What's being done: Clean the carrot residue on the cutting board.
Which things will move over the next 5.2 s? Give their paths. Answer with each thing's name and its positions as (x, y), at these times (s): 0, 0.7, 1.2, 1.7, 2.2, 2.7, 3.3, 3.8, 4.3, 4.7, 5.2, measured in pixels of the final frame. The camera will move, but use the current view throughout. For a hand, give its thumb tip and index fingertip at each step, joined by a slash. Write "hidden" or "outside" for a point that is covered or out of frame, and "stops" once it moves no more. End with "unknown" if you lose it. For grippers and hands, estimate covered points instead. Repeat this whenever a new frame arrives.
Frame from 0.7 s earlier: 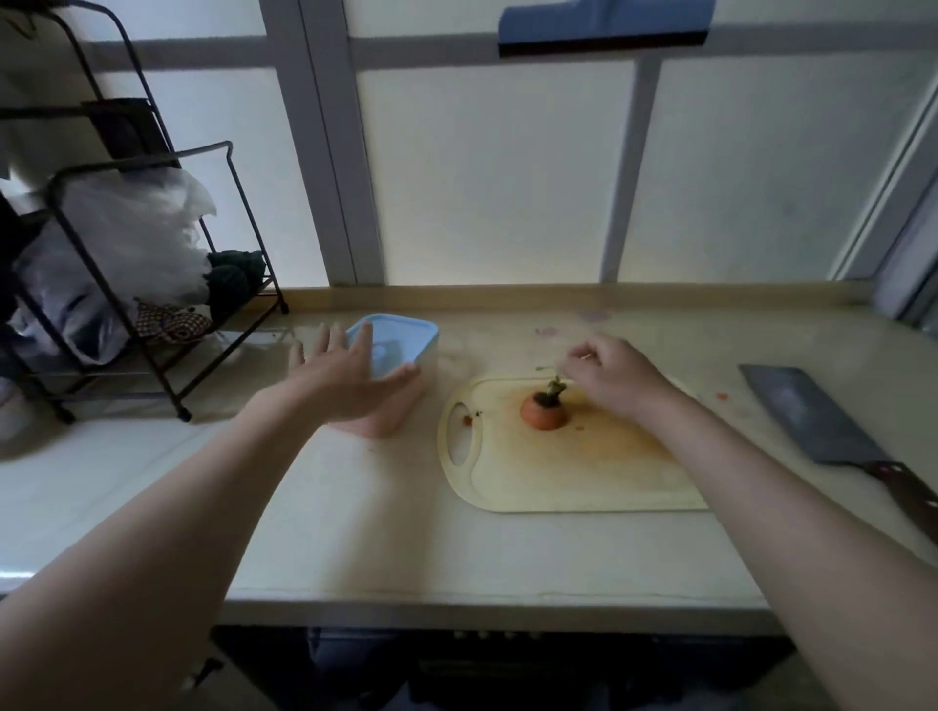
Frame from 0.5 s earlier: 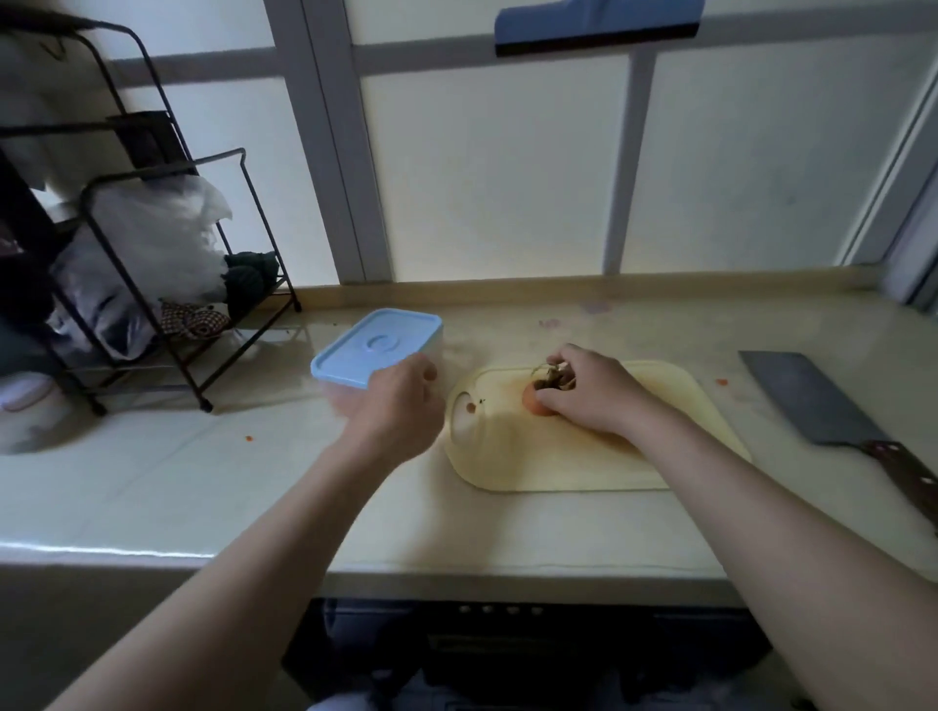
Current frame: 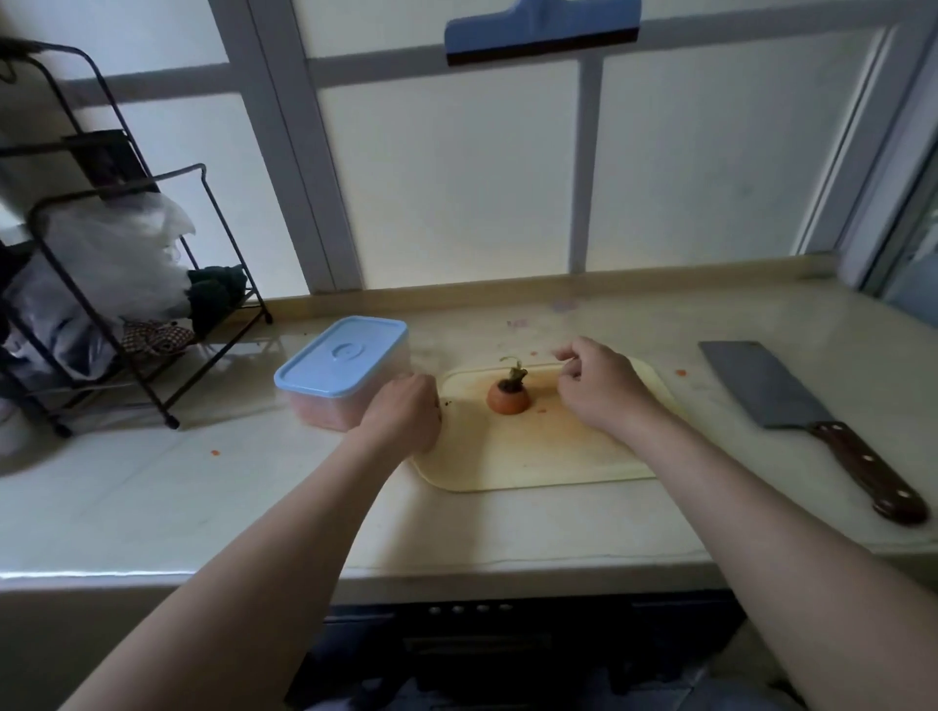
yellow plastic cutting board: (545, 425) (545, 425) (545, 425) (545, 425) (545, 425) (545, 425) (553, 422) (549, 414) (275, 423) outside outside
carrot top with green stem: (509, 396) (509, 396) (509, 396) (509, 396) (509, 396) (509, 396) (509, 396) (506, 383) (220, 387) outside outside
left hand: (423, 407)/(426, 420) (455, 383)/(465, 381) (495, 344)/(501, 339) (532, 348)/(536, 351) (525, 334)/(532, 329) (504, 340)/(521, 329) (423, 406)/(424, 403) (409, 394)/(425, 387) (31, 440)/(89, 422) outside unknown
right hand: (571, 371)/(556, 356) (703, 378)/(687, 378) (669, 358)/(659, 363) (606, 355)/(583, 353) (607, 356)/(583, 354) (610, 384)/(583, 382) (651, 403)/(665, 403) (546, 365)/(570, 334) (143, 413)/(174, 358) outside outside

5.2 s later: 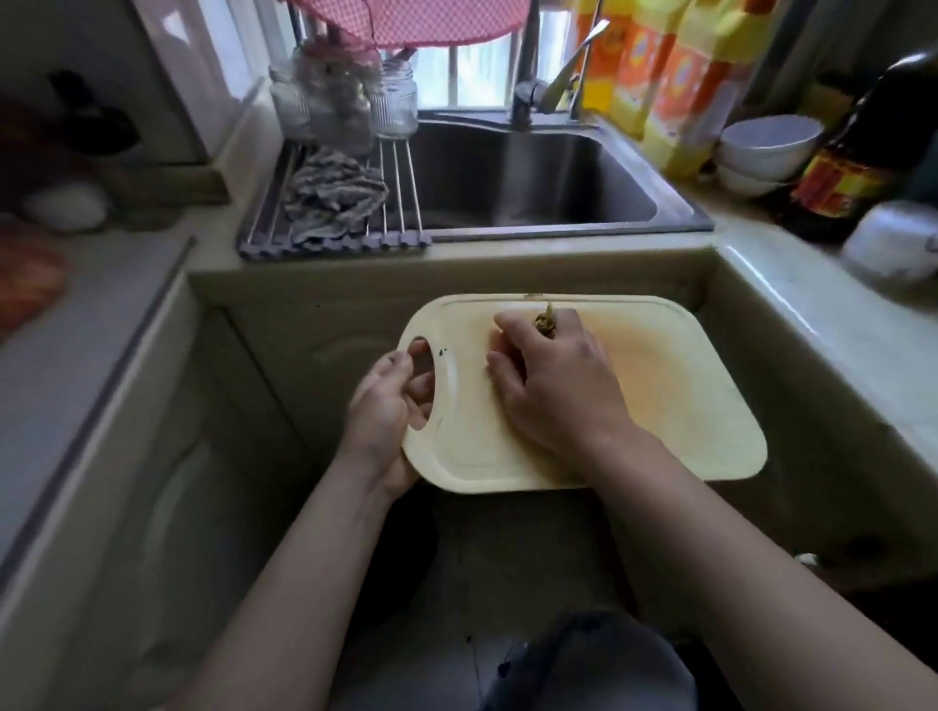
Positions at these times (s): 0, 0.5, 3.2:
yellow plastic cutting board: (579, 391) (328, 506) hidden
carrot top with green stem: (533, 340) (332, 477) hidden
left hand: (404, 356)/(430, 347) (239, 482)/(259, 465) outside
right hand: (491, 349)/(498, 313) (315, 484)/(313, 455) unknown

